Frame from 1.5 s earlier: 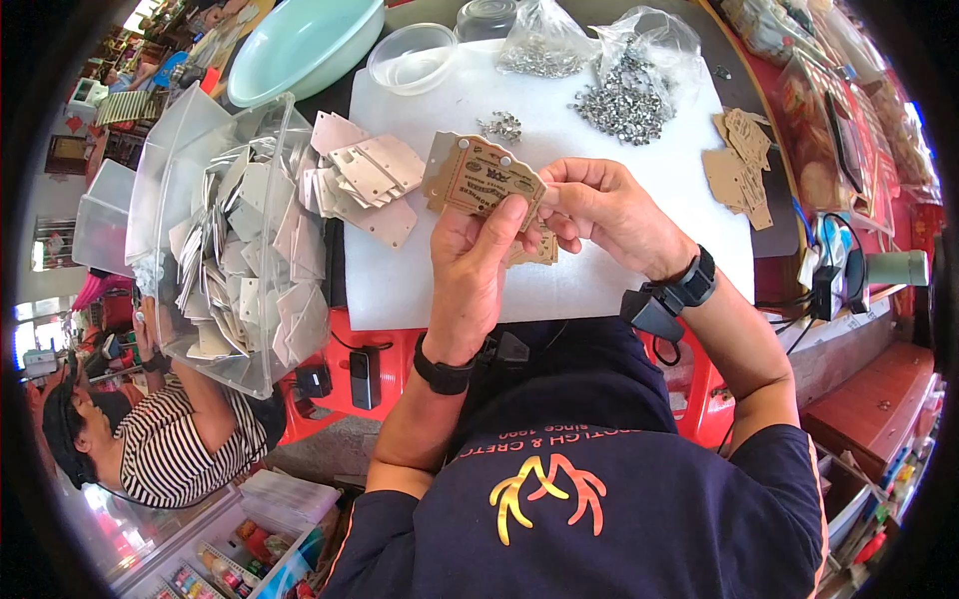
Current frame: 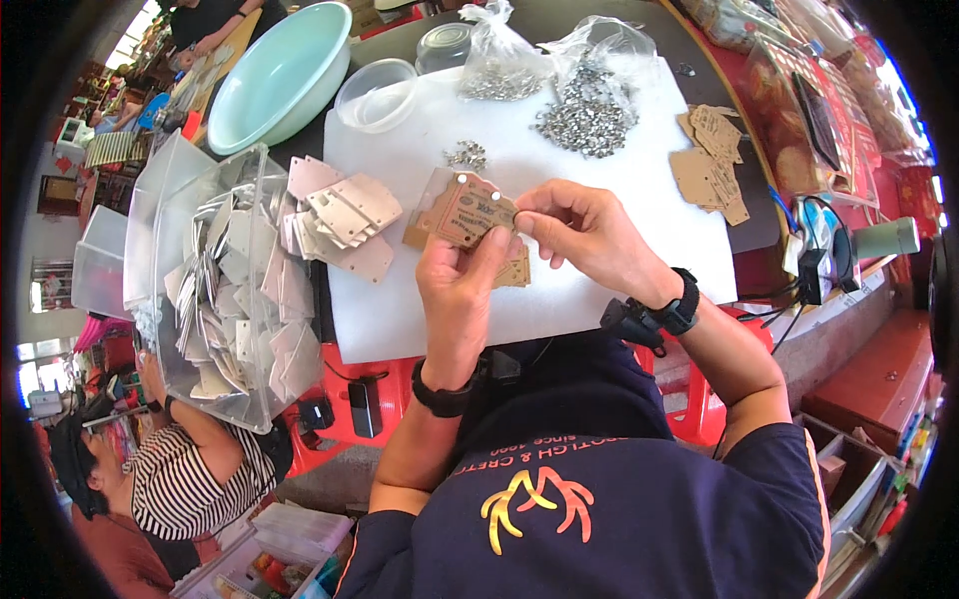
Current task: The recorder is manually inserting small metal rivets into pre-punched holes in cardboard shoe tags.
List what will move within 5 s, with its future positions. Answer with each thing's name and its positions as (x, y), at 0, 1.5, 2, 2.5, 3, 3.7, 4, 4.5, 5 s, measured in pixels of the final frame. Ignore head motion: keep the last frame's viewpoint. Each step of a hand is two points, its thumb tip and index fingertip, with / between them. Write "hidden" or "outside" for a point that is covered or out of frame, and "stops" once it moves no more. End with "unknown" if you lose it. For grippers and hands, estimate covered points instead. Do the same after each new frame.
riveted brown tag with silver backing: (470, 211) (472, 227) (475, 227) (471, 226) (469, 228) (468, 228) (467, 228) (483, 205) (490, 200)
left hand: (499, 230)/(490, 200) (499, 245)/(490, 215) (500, 247)/(494, 220) (498, 250)/(486, 215) (496, 247)/(486, 216) (494, 244)/(487, 215) (492, 248)/(485, 219) (511, 230)/(501, 194) (521, 225)/(513, 198)
right hand: (526, 220)/(520, 221) (620, 166)/(623, 161) (627, 160)/(623, 154) (594, 157)/(598, 155) (602, 197)/(605, 192) (599, 205)/(602, 198) (604, 209)/(610, 205) (564, 227)/(568, 230) (548, 241)/(553, 233)

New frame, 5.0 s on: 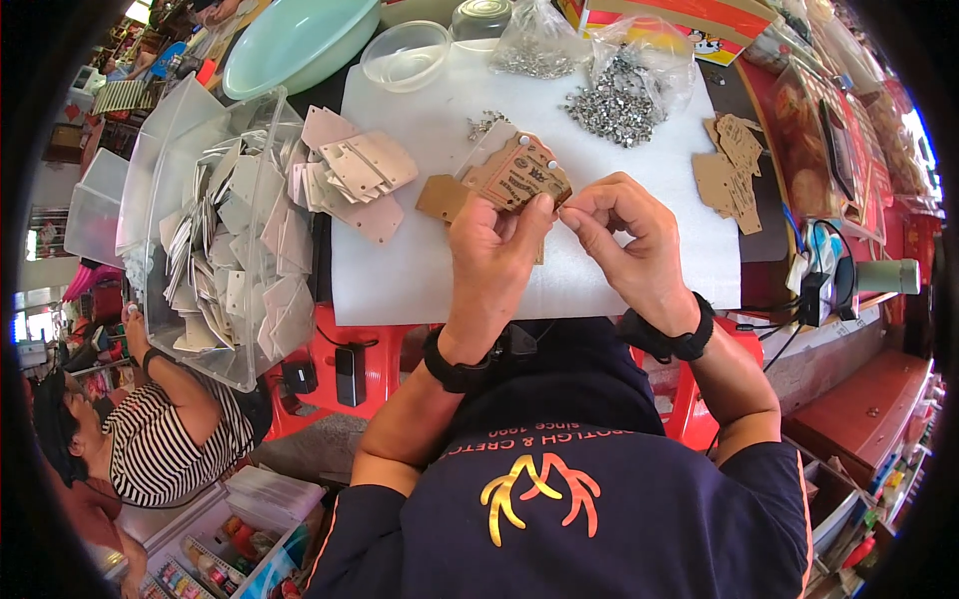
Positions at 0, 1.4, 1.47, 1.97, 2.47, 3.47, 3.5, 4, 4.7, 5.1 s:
riveted brown tag with silver backing: (515, 171) (504, 186) (505, 186) (524, 191) (773, 176) (764, 214) (764, 214) (765, 206) (788, 147) hidden
left hand: (545, 199)/(539, 172) (539, 209)/(528, 181) (540, 209)/(530, 181) (553, 217)/(544, 184) (569, 236)/(568, 217) (572, 241)/(573, 227) (572, 242)/(572, 228) (549, 238)/(551, 225) (472, 235)/(474, 223) (453, 243)/(458, 233)
right hand: (569, 220)/(575, 213) (564, 215)/(567, 196) (562, 217)/(568, 201) (570, 222)/(566, 222) (789, 210)/(778, 214) (771, 239)/(773, 247) (771, 238)/(773, 247) (775, 231)/(778, 245) (809, 161)/(807, 166) unknown

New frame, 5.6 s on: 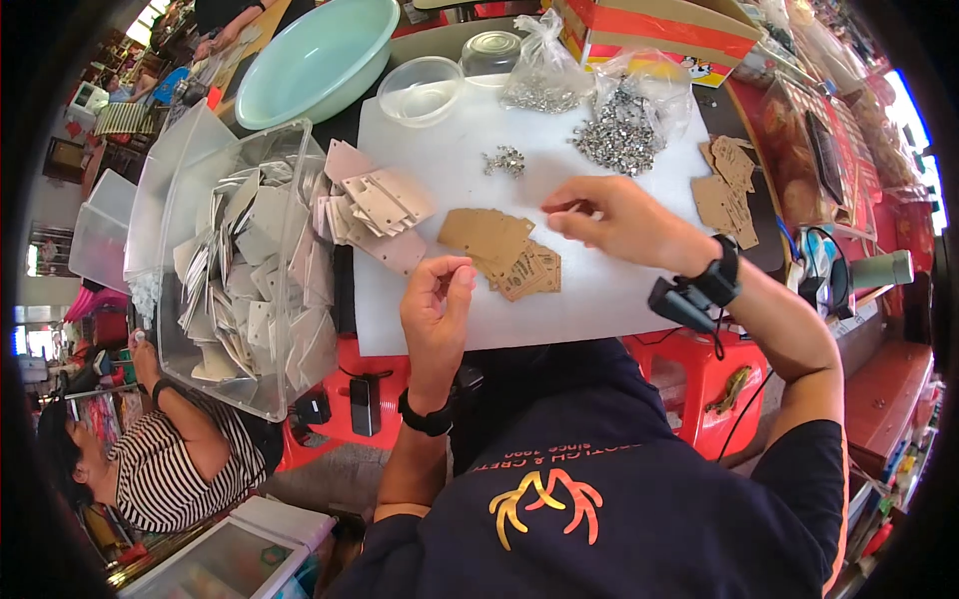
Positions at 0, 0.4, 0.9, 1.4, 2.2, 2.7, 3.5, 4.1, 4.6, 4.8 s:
brown printed cardboard tag: (479, 234) (479, 234) (485, 238) (483, 233) (448, 277) (445, 284) (435, 272) (405, 251) (398, 249) (398, 247)
silver punched backing plate: hidden hidden hidden hidden (392, 200) (388, 199) (461, 178) (478, 251) (461, 247) (467, 249)
left hand: (465, 273)/(465, 263) (460, 275)/(463, 267) (459, 275)/(458, 265) (459, 276)/(460, 265) (436, 275)/(450, 254) (432, 284)/(446, 264) (437, 278)/(439, 252) (433, 254)/(406, 222) stops
right hand: (555, 224)/(550, 205) (492, 256)/(484, 214) (504, 251)/(497, 212) (497, 252)/(485, 198) (462, 234)/(463, 225) (433, 211)/(407, 182) (504, 161)/(509, 183) (518, 261)/(518, 247) (503, 277)/(491, 259) (512, 254)/(495, 253)

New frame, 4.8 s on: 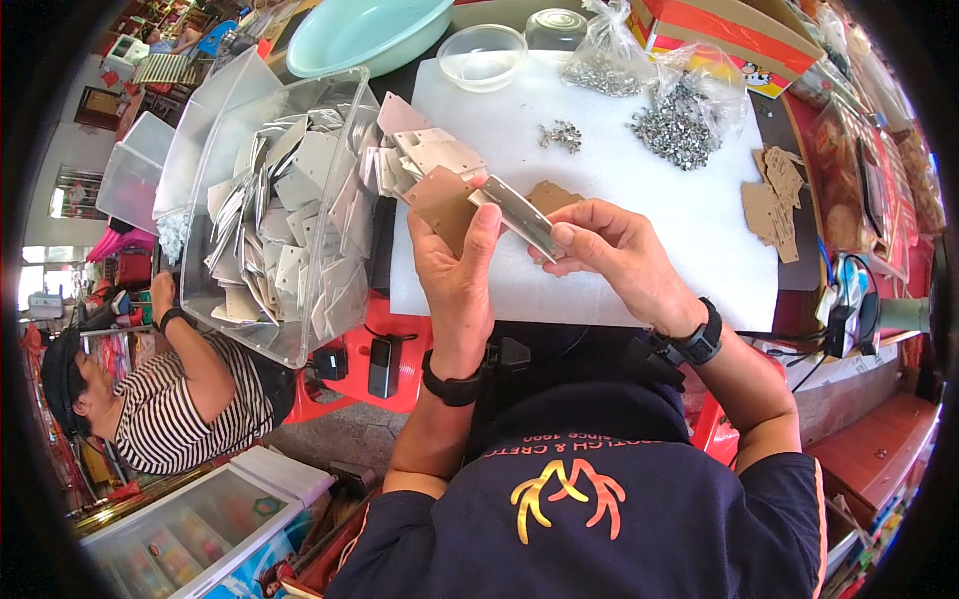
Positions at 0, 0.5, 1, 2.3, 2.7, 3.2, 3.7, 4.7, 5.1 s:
brown printed cardboard tag: (445, 205) (444, 214) (434, 200) (453, 202) (462, 206) (456, 203) (466, 217) (483, 259) (527, 287)
silver punched backing plate: (520, 213) (541, 188) (529, 197) (516, 198) (523, 208) (525, 216) (556, 193) (580, 241) (577, 277)
silver punched backing plate: (511, 226) (507, 238) (484, 223) (521, 236) (526, 240) (534, 246) (532, 244) hidden hidden
left hand: (487, 209)/(452, 177) (488, 220)/(455, 185) (455, 216)/(433, 180) (502, 213)/(458, 162) (511, 224)/(473, 163) (496, 217)/(474, 168) (424, 212)/(477, 167) (439, 253)/(482, 208) (500, 290)/(503, 248)
right hand: (563, 225)/(544, 224) (585, 202)/(565, 202) (571, 225)/(557, 209) (553, 251)/(550, 221) (548, 251)/(543, 216) (563, 254)/(551, 226) (612, 197)/(561, 203) (638, 246)/(584, 238) (627, 275)/(578, 261)

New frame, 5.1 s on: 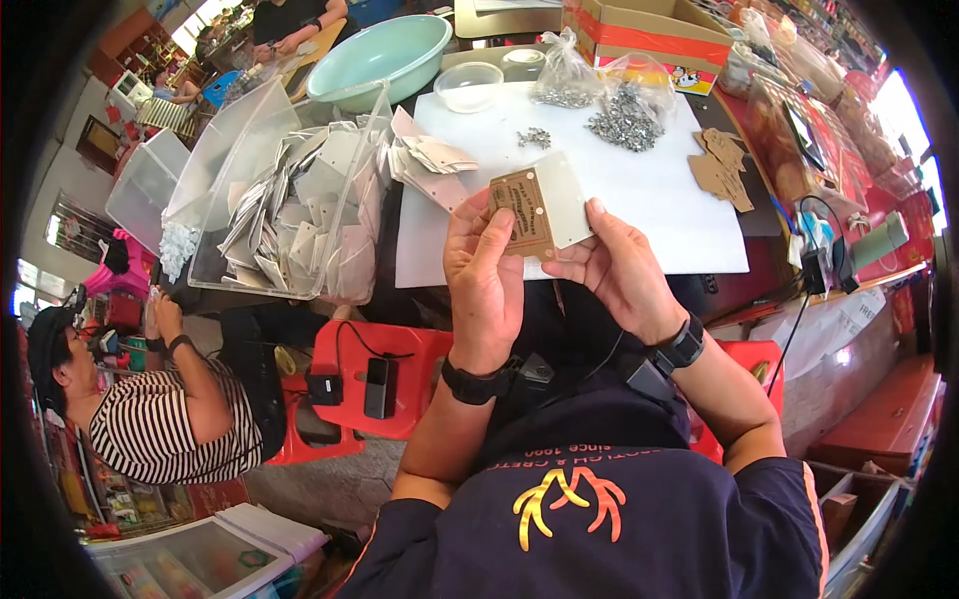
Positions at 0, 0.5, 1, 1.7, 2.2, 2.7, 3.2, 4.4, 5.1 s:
brown printed cardboard tag: (520, 213) (533, 213) (525, 215) (532, 201) (564, 159) (543, 153) (550, 151) (599, 155) (597, 188)
silver punched backing plate: (559, 199) (554, 205) (535, 205) (533, 183) (556, 155) (537, 148) (544, 147) (580, 151) (588, 175)
silver punched backing plate: hidden hidden hidden hidden hidden hidden hidden (554, 148) (530, 176)
left hand: (499, 214)/(498, 185) (506, 217)/(498, 208) (499, 213)/(493, 205) (525, 184)/(534, 182) (552, 174)/(555, 167) (512, 157)/(535, 159) (530, 158)/(538, 152) (560, 167)/(545, 139) (591, 201)/(578, 156)
right hand: (599, 202)/(558, 206) (590, 214)/(551, 222) (571, 220)/(534, 227) (570, 180)/(568, 181) (590, 142)/(582, 153) (570, 142)/(564, 150) (576, 142)/(565, 150) (628, 155)/(618, 162) (621, 183)/(596, 182)

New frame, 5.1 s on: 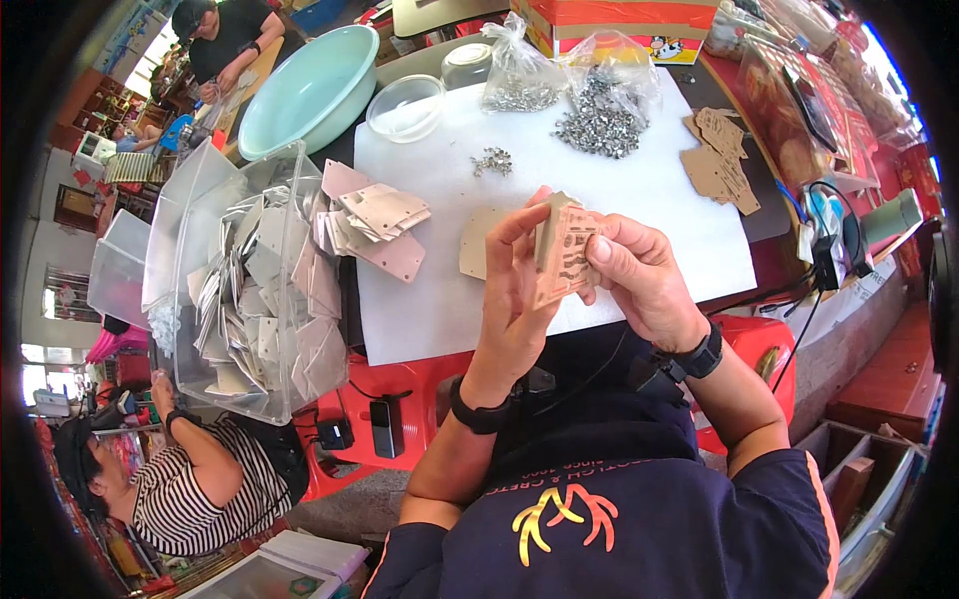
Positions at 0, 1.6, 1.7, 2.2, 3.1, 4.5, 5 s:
brown printed cardboard tag: (566, 253) (532, 214) (533, 215) (530, 221) (544, 245) (529, 225) (527, 217)
silver punched backing plate: (554, 237) (500, 204) (500, 204) (499, 207) (516, 234) (510, 228) (501, 218)
left hand: (558, 285)/(540, 207) (518, 241)/(529, 208) (520, 245)/(531, 211) (522, 245)/(529, 209) (512, 232)/(521, 213) (491, 207)/(503, 204) (497, 208)/(501, 196)
right hand: (598, 243)/(566, 238) (568, 231)/(574, 200) (569, 233)/(576, 201) (560, 236)/(568, 205) (585, 241)/(581, 236) (583, 201)/(554, 238) (567, 203)/(555, 235)

